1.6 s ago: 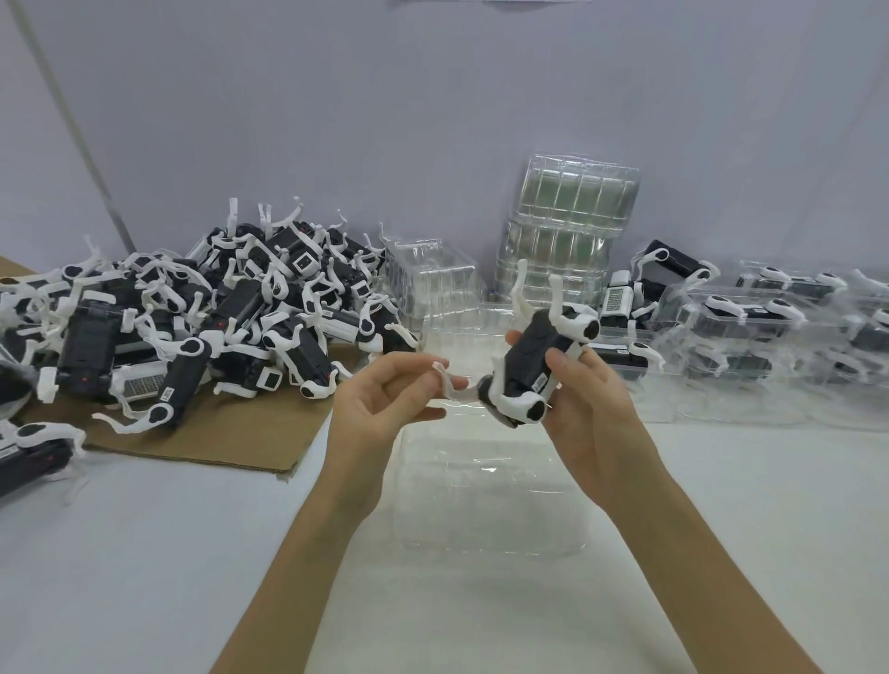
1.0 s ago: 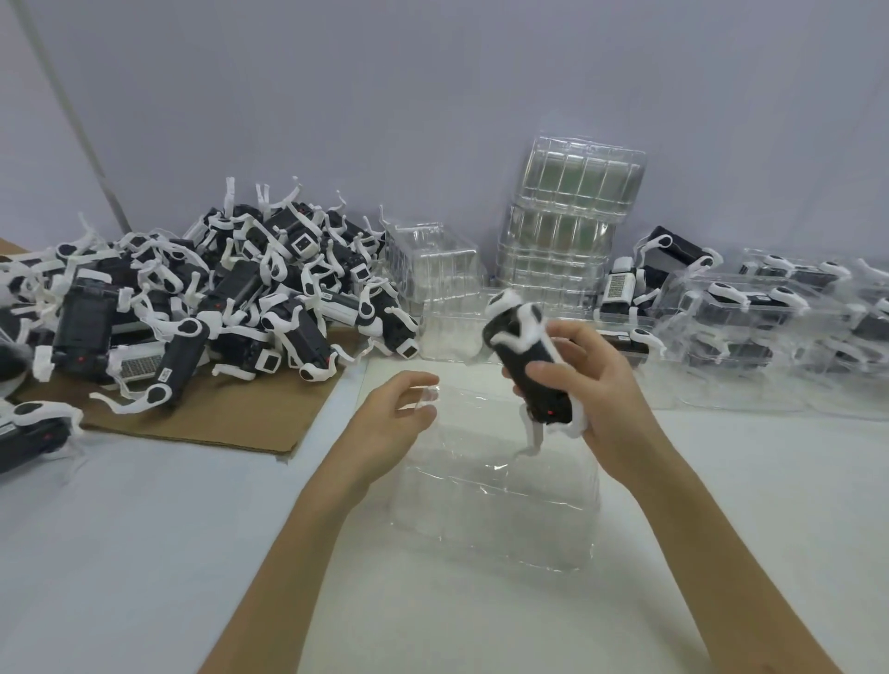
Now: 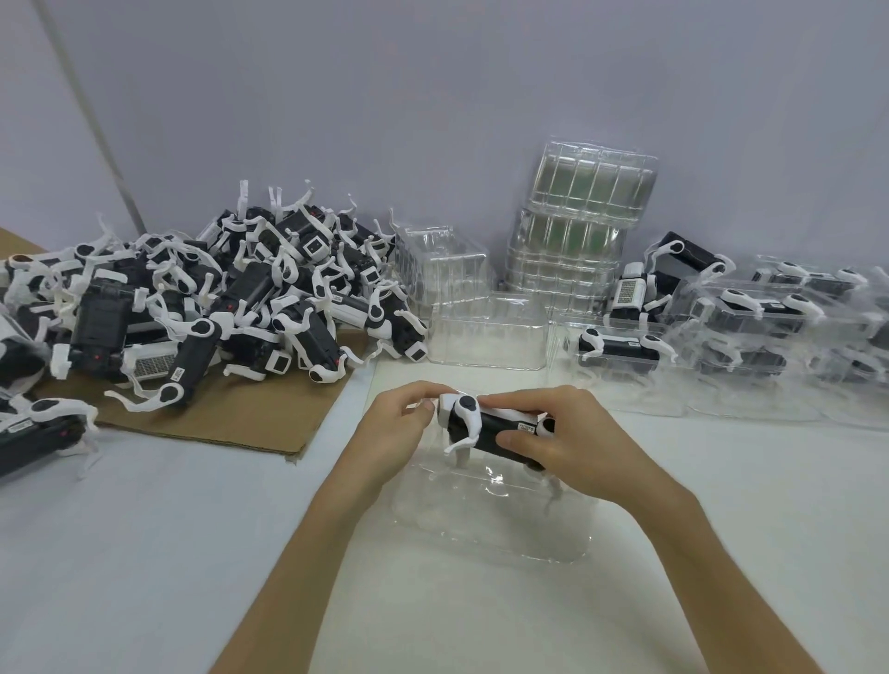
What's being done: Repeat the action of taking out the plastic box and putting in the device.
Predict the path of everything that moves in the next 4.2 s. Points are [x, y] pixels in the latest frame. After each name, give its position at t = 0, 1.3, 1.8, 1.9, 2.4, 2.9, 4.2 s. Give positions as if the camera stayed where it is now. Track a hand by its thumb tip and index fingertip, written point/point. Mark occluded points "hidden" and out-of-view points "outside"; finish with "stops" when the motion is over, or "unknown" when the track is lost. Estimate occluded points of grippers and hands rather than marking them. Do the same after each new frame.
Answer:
black and white toy robot dog: [497, 429] [485, 409] [479, 395] [480, 398] [477, 414] [480, 399] hidden
clear plastic tray: [496, 479] [486, 426] [477, 412] [478, 414] [468, 437] [473, 428] [598, 331]
left hand: [426, 398]/[462, 394] [469, 414]/[435, 366] [462, 408]/[410, 346] [461, 410]/[420, 353] [423, 395]/[415, 361] [377, 366]/[387, 343] [445, 395]/[448, 390]
right hand: [501, 432]/[476, 399] [524, 394]/[535, 343] [523, 391]/[540, 345] [521, 392]/[539, 351] [452, 479]/[444, 392] [486, 420]/[451, 394] [518, 301]/[493, 277]

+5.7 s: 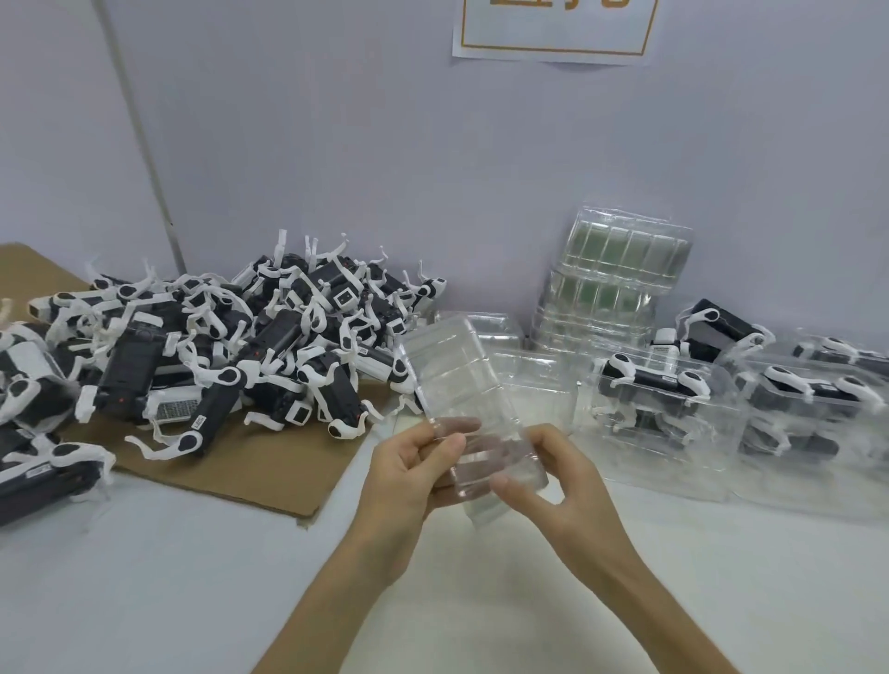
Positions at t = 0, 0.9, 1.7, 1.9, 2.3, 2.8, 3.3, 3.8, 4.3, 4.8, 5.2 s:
clear plastic tray: hidden hidden hidden hidden hidden [388, 405] [368, 416] [443, 434] [453, 421] [494, 464] [491, 567]
nested clear plastic trays: [469, 414] [490, 420] [492, 421] [485, 418] [477, 421] [461, 421] [501, 276] [495, 328] [515, 336] stops
left hand: [463, 438]/[480, 424] [468, 448]/[513, 438] [474, 451]/[515, 438] [461, 443]/[501, 447] [441, 441]/[477, 446] [359, 447]/[388, 451] [286, 436]/[312, 428] [391, 444]/[413, 432] [400, 445]/[398, 437] [404, 454]/[399, 428] [380, 448]/[373, 421]
right hand: [494, 482]/[499, 453] [511, 461]/[505, 450] [515, 461]/[507, 441] [515, 458]/[508, 446] [505, 455]/[504, 449] [517, 454]/[497, 449] [523, 309]/[530, 324] [481, 328]/[499, 322] [512, 402]/[539, 374] [557, 485]/[546, 429] [547, 507]/[533, 500]

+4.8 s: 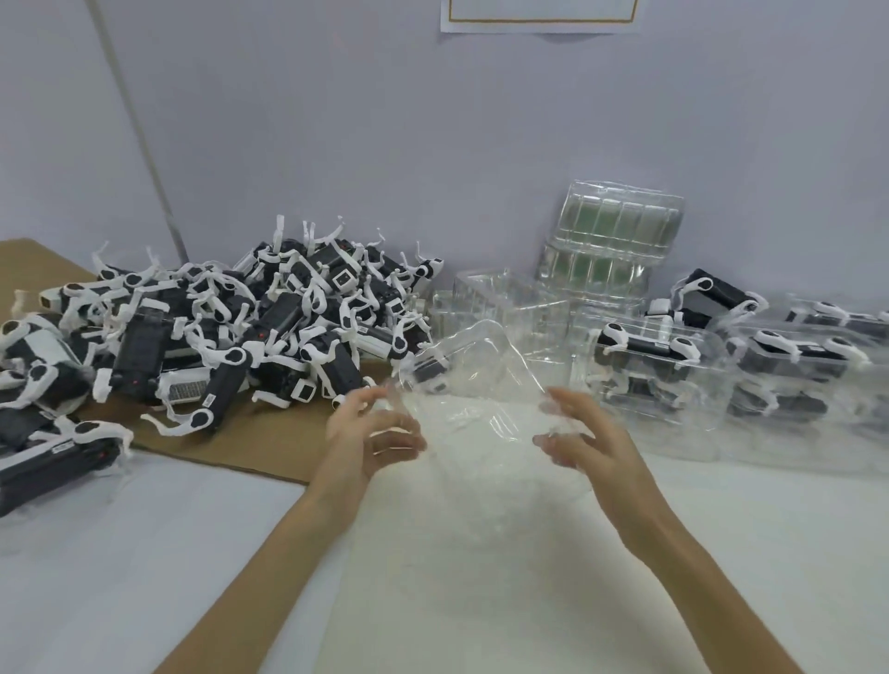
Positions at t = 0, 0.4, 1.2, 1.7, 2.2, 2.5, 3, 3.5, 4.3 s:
black and white toy robot dog: [342, 372] [342, 372] [382, 412] [441, 408] [517, 406] [579, 390] [504, 452] [499, 461] [497, 427]
clear plastic tray: [486, 424] [486, 520] [517, 526] [534, 531] [534, 531] [534, 531] [513, 511] [503, 496] [508, 437]
left hand: [403, 421]/[397, 398] [382, 419]/[374, 394] [423, 415]/[426, 421] [487, 445]/[482, 441] [492, 456]/[511, 431] [450, 459]/[472, 435] [434, 437]/[458, 416] [425, 432]/[446, 420] [457, 439]/[421, 362]
right hand: [546, 443]/[536, 393] [540, 467]/[527, 461] [576, 461]/[537, 446] [548, 402]/[521, 369] [549, 408]/[545, 390] [611, 383]/[598, 373] [539, 463]/[534, 432] [567, 453]/[541, 404] [554, 425]/[575, 369]

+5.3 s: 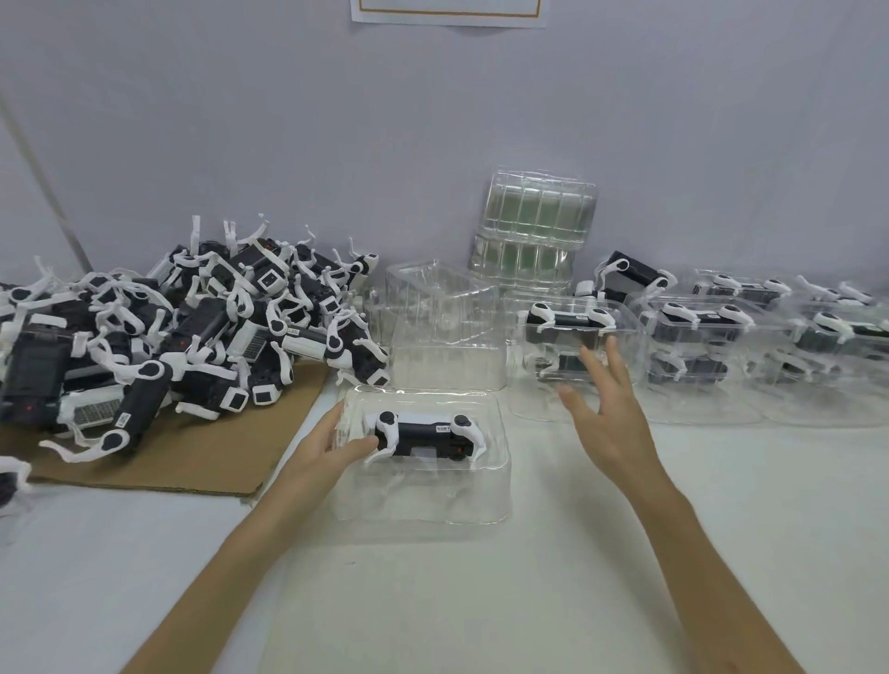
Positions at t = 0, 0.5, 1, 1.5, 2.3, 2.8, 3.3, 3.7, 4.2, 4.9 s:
black and white toy robot dog: [424, 438] [426, 445] [439, 448] [444, 396] [737, 243] [732, 250] [726, 257] stops
clear plastic tray: [424, 456] [424, 464] [428, 464] [426, 403] [733, 253] [729, 259] [725, 266] stops
nested clear plastic trays: [442, 300] [442, 300] [442, 300] [442, 300] [442, 300] [442, 300] [442, 300] [442, 300] [442, 300] [324, 306]
left hand: [383, 433]/[367, 392] [375, 428]/[375, 401] [344, 408]/[368, 424] [302, 411]/[327, 410] [311, 443]/[336, 447] unknown
right hand: [560, 382]/[577, 341] [550, 383]/[564, 347] [456, 480]/[434, 459] [454, 442]/[444, 413] [747, 261]/[750, 249] unknown

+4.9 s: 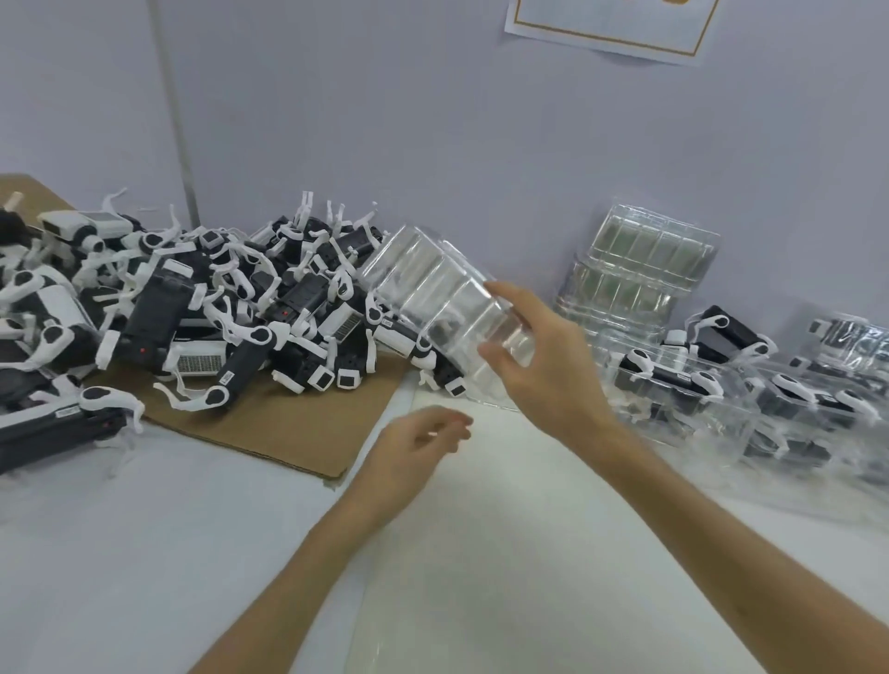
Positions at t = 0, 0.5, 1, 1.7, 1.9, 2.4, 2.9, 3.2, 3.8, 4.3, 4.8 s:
nested clear plastic trays: [447, 308] [474, 367] [480, 390] [474, 392] [452, 370] [391, 327] [414, 342] [454, 344] [466, 348] [451, 351] [529, 342]
clear plastic tray: hidden hidden hidden hidden [526, 382] [602, 415] [605, 528] [628, 541] stops
left hand: [460, 424]/[474, 423] [457, 397]/[487, 391] [463, 416]/[489, 408] [453, 425]/[469, 416] [419, 419]/[435, 412] [367, 372]/[370, 355] [388, 382]/[390, 366] [433, 400]/[454, 376] [449, 408]/[473, 403] [421, 390]/[435, 386] [323, 335]/[337, 333]
right hand: [479, 345]/[485, 283] [496, 420]/[514, 364] [504, 435]/[523, 381] [510, 425]/[514, 401] [561, 401]/[555, 384] [638, 458]/[634, 432] [620, 512]/[619, 524] [499, 401]/[511, 367] [473, 415]/[477, 403] [497, 434]/[516, 386] [547, 380]/[543, 348]

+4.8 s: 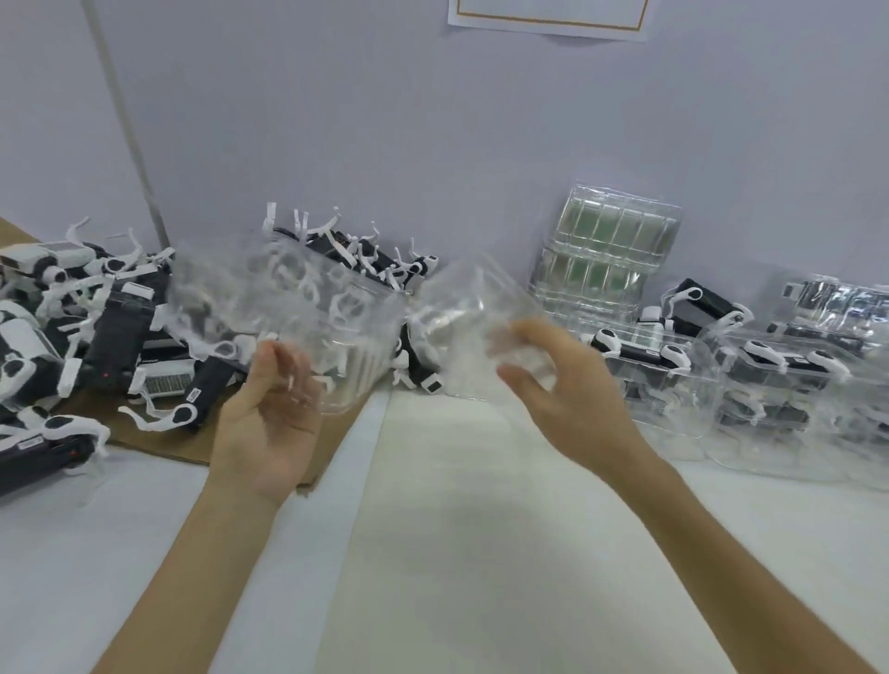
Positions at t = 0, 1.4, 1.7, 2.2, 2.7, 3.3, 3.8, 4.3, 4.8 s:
nested clear plastic trays: [479, 331] [502, 325] stops
clear plastic tray: [285, 322] [368, 358] [371, 355] [391, 371] [416, 379] [417, 474] [446, 490] stops
black and white toy robot dog: [415, 359] [415, 359] [415, 359] [415, 359] [415, 359] [415, 359] [415, 359] [408, 348] [395, 342]
left hand: [271, 343]/[281, 340] [291, 360]/[313, 386] [288, 362]/[311, 391] [316, 362]/[334, 396] [345, 368]/[363, 408] [308, 375]/[322, 376] [383, 426]/[392, 403] [380, 429]/[392, 411] [387, 416]/[362, 382]
right hand: [501, 367]/[494, 336] [593, 452]/[582, 423] [644, 542]/[611, 516] [464, 500]/[448, 436] [470, 483]/[479, 398] [492, 467]/[457, 456] [470, 444]/[452, 420] [411, 357]/[407, 340] [387, 304]/[410, 324]

